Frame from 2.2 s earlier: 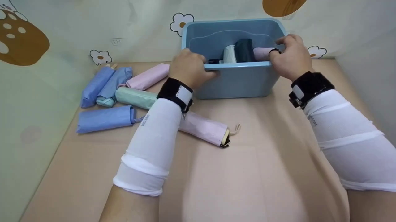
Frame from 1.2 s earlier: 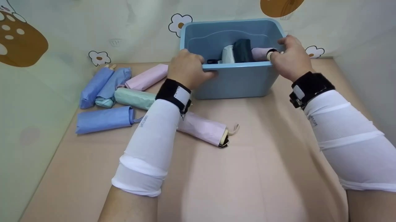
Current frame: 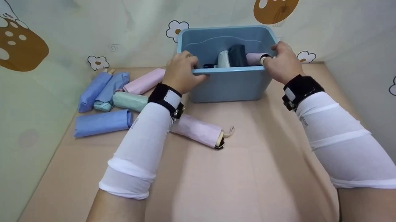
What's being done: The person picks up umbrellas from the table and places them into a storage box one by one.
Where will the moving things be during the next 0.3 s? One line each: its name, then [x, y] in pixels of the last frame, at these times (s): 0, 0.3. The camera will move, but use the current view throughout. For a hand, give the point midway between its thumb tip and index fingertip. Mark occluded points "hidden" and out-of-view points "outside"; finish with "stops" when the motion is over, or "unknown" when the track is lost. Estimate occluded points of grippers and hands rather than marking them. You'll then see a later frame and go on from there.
left hand: [200, 75] [191, 65]

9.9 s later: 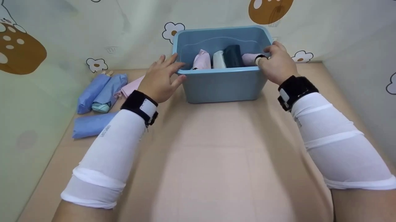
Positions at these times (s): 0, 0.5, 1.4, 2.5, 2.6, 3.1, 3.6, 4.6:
periwinkle umbrella with blue loop strap: [97, 125] [97, 125] [103, 121] [103, 122] [103, 122] [103, 121] [104, 117] [121, 107]
left hand: [183, 72] [162, 84] [125, 122] [120, 124] [119, 123] [118, 125] [120, 118] [137, 109]

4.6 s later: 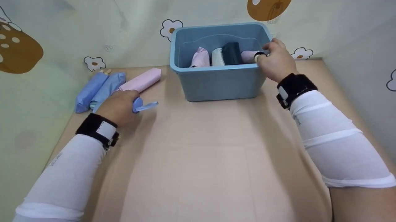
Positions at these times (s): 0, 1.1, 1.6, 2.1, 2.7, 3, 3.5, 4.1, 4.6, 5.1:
periwinkle umbrella with blue loop strap: [118, 105] [147, 74] [169, 66] [183, 62] [187, 59] [189, 59] [192, 58] [196, 56] stops
left hand: [135, 108] [162, 78] [182, 76] [194, 74] [200, 71] [202, 72] [204, 72] [205, 66] [202, 62] [201, 61]

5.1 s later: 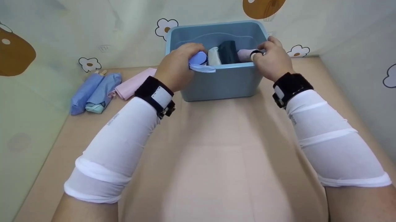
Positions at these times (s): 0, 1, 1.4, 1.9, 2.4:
left hand: [197, 60] [195, 54] [196, 54] [201, 54] [202, 57]

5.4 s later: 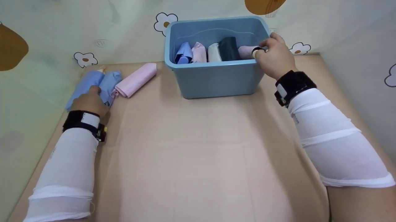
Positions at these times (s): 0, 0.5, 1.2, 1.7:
light blue umbrella with teal end: [107, 88] [112, 89] [114, 85] [143, 59]
left hand: [100, 100] [104, 100] [106, 93] [132, 73]

